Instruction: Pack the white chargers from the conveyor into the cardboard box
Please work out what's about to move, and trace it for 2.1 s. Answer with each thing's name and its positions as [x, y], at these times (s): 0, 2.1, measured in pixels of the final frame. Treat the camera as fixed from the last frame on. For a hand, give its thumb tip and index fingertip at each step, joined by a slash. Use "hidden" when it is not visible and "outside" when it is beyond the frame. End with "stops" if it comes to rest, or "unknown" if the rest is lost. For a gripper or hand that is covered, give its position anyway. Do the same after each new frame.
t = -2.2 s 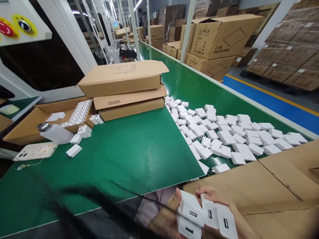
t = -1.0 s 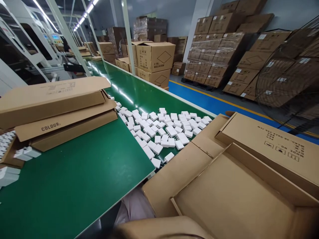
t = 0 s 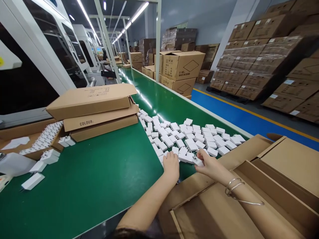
bunch of white chargers: [198, 161] outside
left hand: [175, 166]/[177, 160] outside
right hand: [196, 164]/[194, 159] outside

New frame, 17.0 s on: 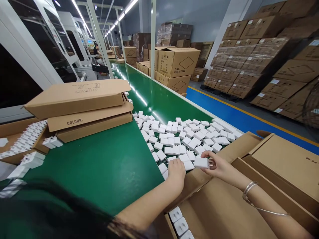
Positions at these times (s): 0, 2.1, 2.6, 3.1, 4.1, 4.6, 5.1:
pair of white chargers: [172, 160] [172, 226] [173, 227] [174, 230] [174, 231] [218, 234] hidden
pair of white chargers: [201, 162] hidden hidden outside outside hidden hidden
left hand: [181, 170]/[182, 167] [158, 209]/[179, 219] [158, 209]/[179, 220] [159, 209]/[178, 216] [161, 226]/[183, 218] outside/[214, 229] [202, 213]/[203, 216]

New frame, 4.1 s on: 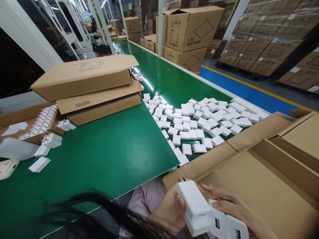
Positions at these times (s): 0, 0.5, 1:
pair of white chargers: [194, 207] [236, 210] hidden
left hand: [183, 203]/[202, 196] [229, 215]/[231, 205] [222, 191]/[222, 194]

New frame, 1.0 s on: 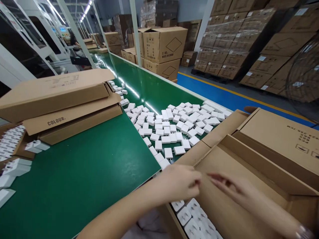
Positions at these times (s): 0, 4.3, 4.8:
left hand: [195, 189]/[196, 191] [175, 160]/[177, 165] [179, 162]/[178, 161]

